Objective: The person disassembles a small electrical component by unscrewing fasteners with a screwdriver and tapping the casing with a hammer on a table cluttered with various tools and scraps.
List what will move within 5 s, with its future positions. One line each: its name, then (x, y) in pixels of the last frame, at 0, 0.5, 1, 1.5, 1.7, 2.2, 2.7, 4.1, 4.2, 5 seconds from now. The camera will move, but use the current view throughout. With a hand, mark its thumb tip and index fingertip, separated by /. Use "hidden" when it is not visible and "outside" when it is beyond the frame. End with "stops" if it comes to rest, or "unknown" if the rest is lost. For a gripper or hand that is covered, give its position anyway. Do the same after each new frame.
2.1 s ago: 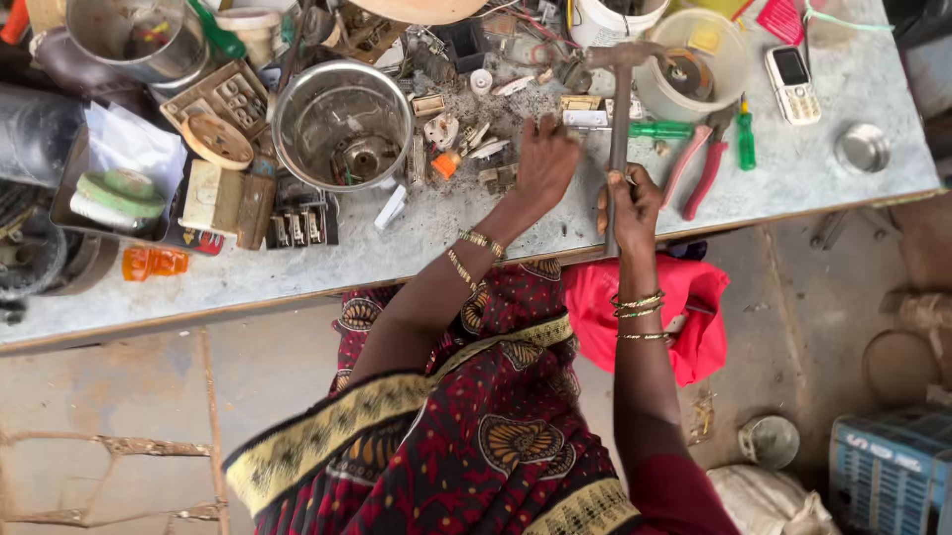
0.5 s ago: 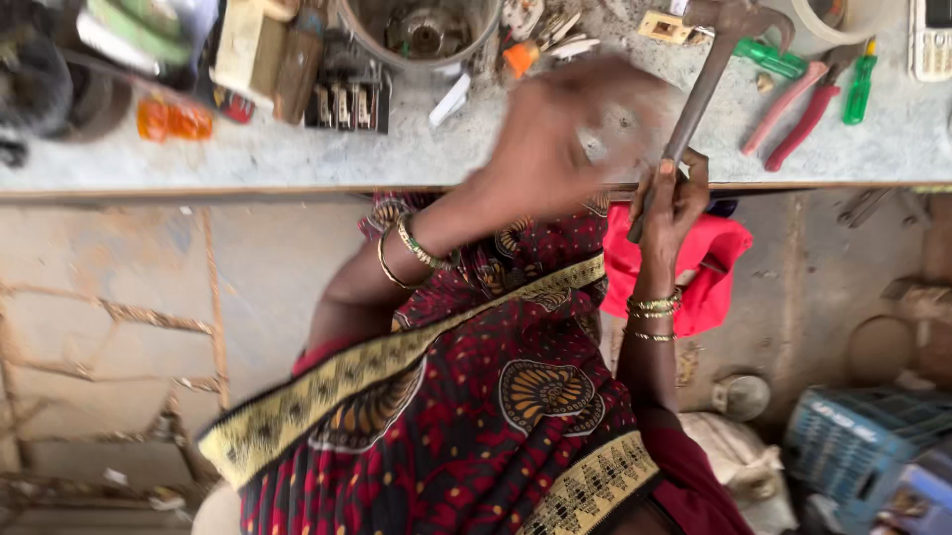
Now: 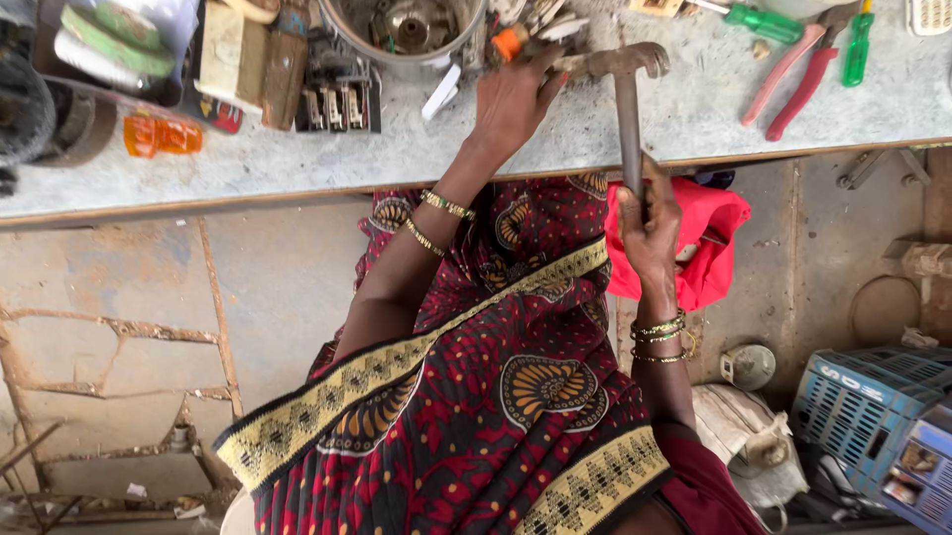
metal claw hammer: (628, 122) (621, 106) (619, 115) (699, 79) (702, 80) (684, 105) (686, 110) (680, 104) (689, 103) (647, 112)
small grey-beige electrical switch component: (562, 65) (556, 71) (550, 75) (555, 61) (567, 58) (595, 50) hidden (590, 54) (592, 60) (601, 51)
left hand: (562, 77)/(555, 49) (556, 90)/(555, 67) (548, 76)/(550, 58) (549, 69)/(546, 40) (569, 70)/(572, 37) (587, 58)/(584, 30) (568, 70)/(591, 51) (593, 74)/(592, 19) (566, 55)/(593, 28) (591, 66)/(590, 51)
right hand: (621, 190)/(641, 157) (627, 179)/(645, 146) (619, 185)/(638, 142) (672, 142)/(714, 97) (678, 135)/(720, 97) (661, 168)/(693, 131) (662, 169)/(692, 133) (661, 176)/(695, 137) (666, 179)/(700, 140) (643, 179)/(670, 139)

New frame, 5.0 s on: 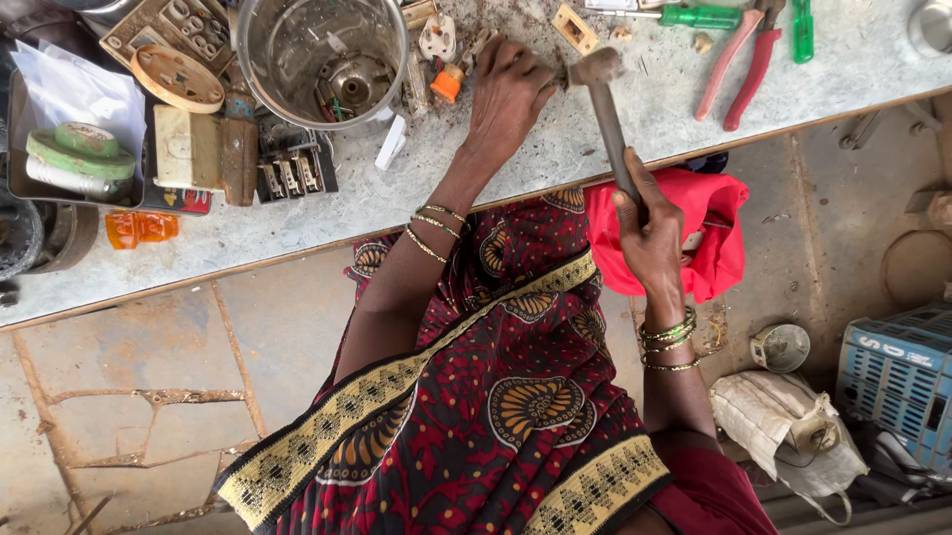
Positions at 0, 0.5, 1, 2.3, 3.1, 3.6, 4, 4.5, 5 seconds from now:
metal claw hammer: (611, 131) (652, 116) (614, 129) (668, 136) (723, 105) (699, 111) (680, 112) (618, 111) (684, 109)
left hand: (553, 91)/(549, 78) (553, 92)/(550, 79) (544, 96)/(543, 97) (544, 71)/(545, 57) (554, 89)/(548, 79) stops
right hand: (619, 195)/(639, 153) (656, 189)/(684, 151) (614, 202)/(634, 157) (652, 201)/(681, 158) (668, 200)/(713, 156) (650, 199)/(685, 158) (662, 188)/(693, 144) (618, 196)/(636, 155) (661, 190)/(688, 146)

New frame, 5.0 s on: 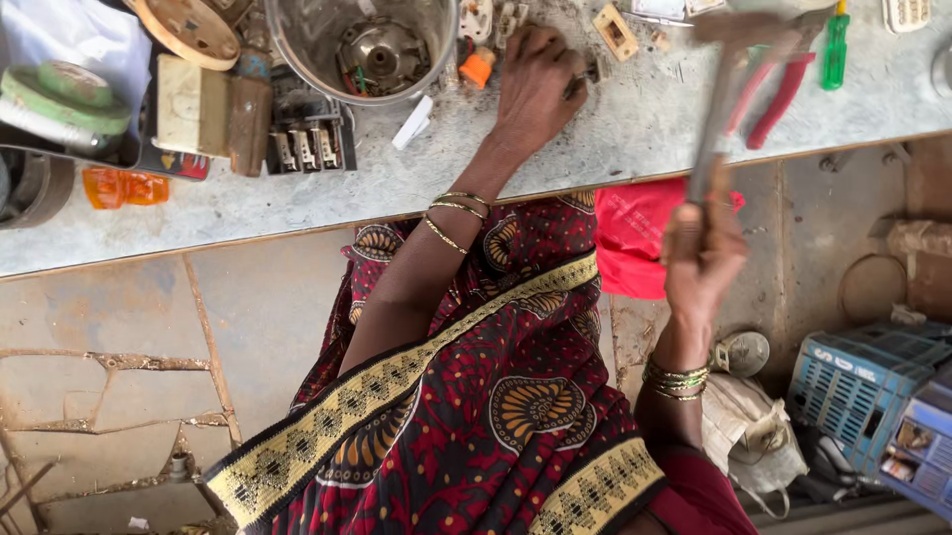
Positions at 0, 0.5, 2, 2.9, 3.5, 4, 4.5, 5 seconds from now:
metal claw hammer: (716, 119) (683, 123) (665, 131) (664, 134) (639, 132) (714, 125) (623, 123) (664, 87)
small grey-beige electrical switch component: (592, 70) (586, 66) (590, 49) (578, 49) (579, 69) stops
left hand: (572, 83)/(567, 73) (574, 90)/(568, 78) (564, 45)/(594, 22) (565, 66)/(563, 53) (564, 85)/(564, 74) (559, 81)/(558, 77) (561, 81)/(558, 82) (567, 82)/(558, 83)
right hand: (682, 199)/(713, 157) (662, 208)/(688, 167) (638, 190)/(673, 155) (638, 196)/(671, 160) (623, 198)/(655, 160) (668, 203)/(714, 167) (641, 191)/(671, 155) (642, 159)/(675, 115)

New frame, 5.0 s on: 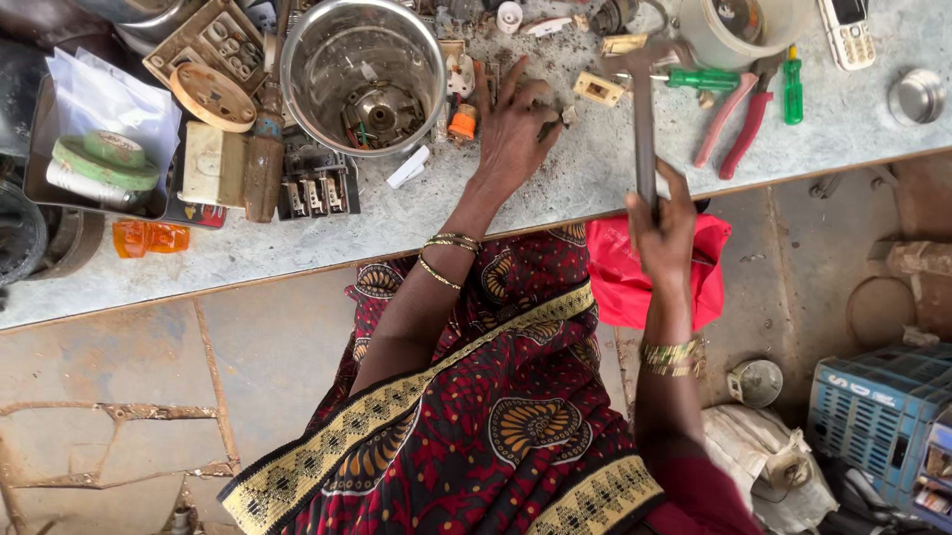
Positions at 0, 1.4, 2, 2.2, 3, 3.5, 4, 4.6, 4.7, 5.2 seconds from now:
metal claw hammer: (644, 131) (587, 133) (587, 133) (587, 133) (587, 133) (567, 117) (665, 124) (677, 178) (652, 172) (607, 185)
small grey-beige electrical switch component: (565, 116) (585, 267) (587, 299) (586, 296) (572, 230) (550, 196) (573, 170) (563, 129) stops
left hand: (559, 129)/(551, 130) (563, 288)/(558, 266) (542, 312)/(548, 286) (554, 313)/(563, 286) (564, 243)/(567, 221) (542, 205)/(542, 184) (565, 166)/(567, 150) (557, 140)/(558, 122) (557, 142)/(556, 122) (559, 150)/(555, 124)
right hand: (630, 194)/(657, 155) (573, 282)/(586, 243) (579, 318)/(592, 266) (577, 308)/(590, 256) (578, 233)/(578, 208) (565, 151)/(582, 138) (656, 169)/(650, 151) (649, 232)/(674, 203) (633, 231)/(656, 200) (603, 239)/(619, 207)

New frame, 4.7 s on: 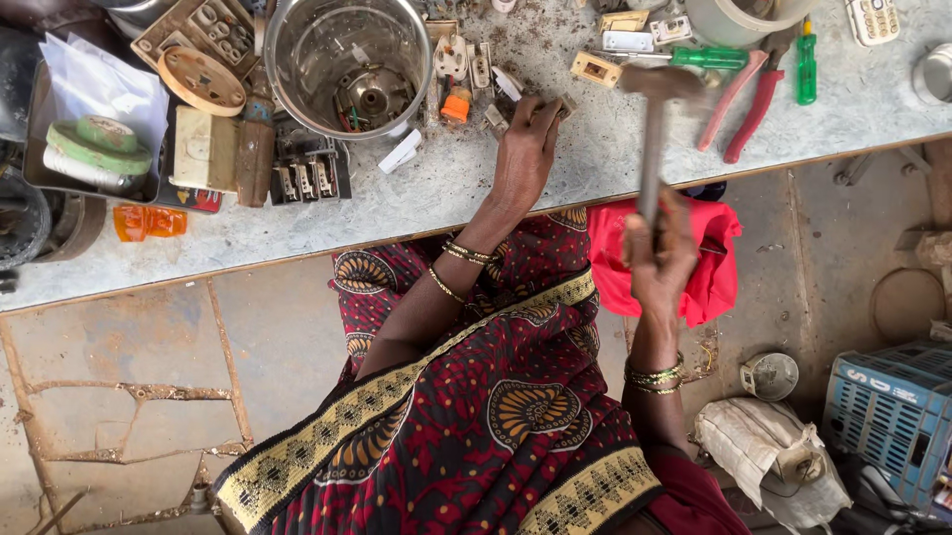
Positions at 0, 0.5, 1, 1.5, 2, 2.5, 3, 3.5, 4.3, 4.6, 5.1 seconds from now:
metal claw hammer: (652, 156) (605, 169) (609, 167) (612, 164) (609, 162) (615, 162) (637, 156) (641, 145) (651, 155) (632, 154) (653, 157)
small grey-beige electrical switch component: (564, 107) (561, 110) (563, 108) (566, 104) (568, 108) (573, 106) (574, 106) (570, 105) (567, 109) (582, 94) (582, 94)
left hand: (557, 124)/(557, 104) (560, 133)/(556, 107) (557, 130)/(554, 108) (562, 129)/(556, 104) (552, 133)/(562, 103) (567, 126)/(562, 107) (566, 126)/(558, 117) (563, 128)/(556, 116) (557, 135)/(551, 130) (557, 136)/(552, 133) (568, 133)/(563, 116)
right hand: (632, 217)/(656, 186) (601, 225)/(619, 193) (605, 224)/(622, 192) (606, 223)/(626, 193) (608, 222)/(624, 188) (612, 219)/(629, 187) (628, 215)/(655, 178) (636, 215)/(664, 179) (631, 227)/(652, 184) (627, 223)/(651, 183) (642, 218)/(675, 179)

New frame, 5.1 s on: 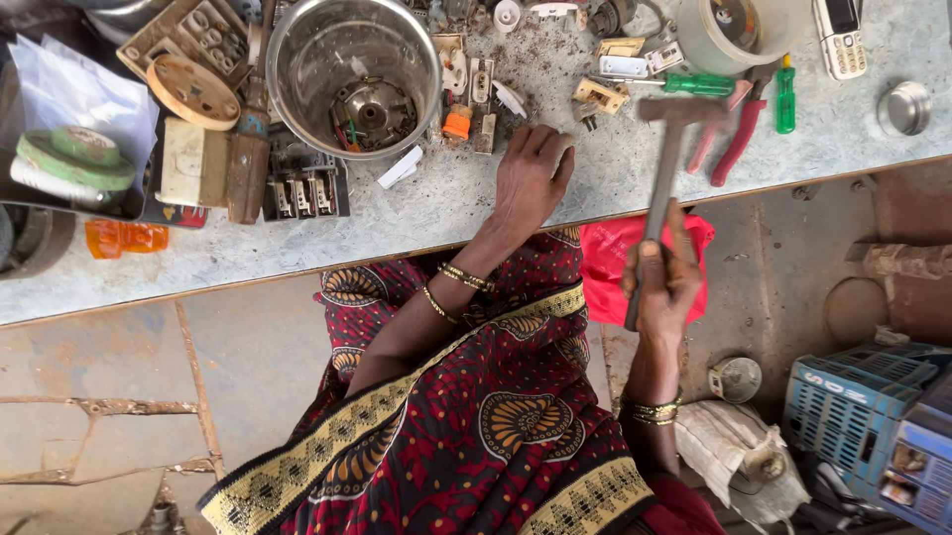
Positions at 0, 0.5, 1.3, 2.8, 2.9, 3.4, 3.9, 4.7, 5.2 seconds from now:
metal claw hammer: (662, 186) (606, 175) (683, 192) (603, 124) (610, 142) stops
small grey-beige electrical switch component: (586, 114) (596, 105) (608, 92) (533, 231) (537, 237) (571, 273) (571, 296) (576, 292) (564, 258)
left hand: (570, 153)/(565, 137) (578, 160)/(535, 84) (594, 109)/(587, 103) (530, 246)/(527, 220) (530, 252)/(526, 228) (549, 280)/(554, 258) (553, 288)/(563, 278) (566, 318)/(576, 255) (547, 283)/(539, 217)
right hand: (647, 242)/(678, 203) (605, 228)/(621, 188) (656, 237)/(658, 225) (633, 154)/(639, 136) (600, 194)/(591, 170) (573, 290)/(574, 252) (573, 314)/(583, 266) (594, 299)/(593, 265) (586, 249)/(582, 240)

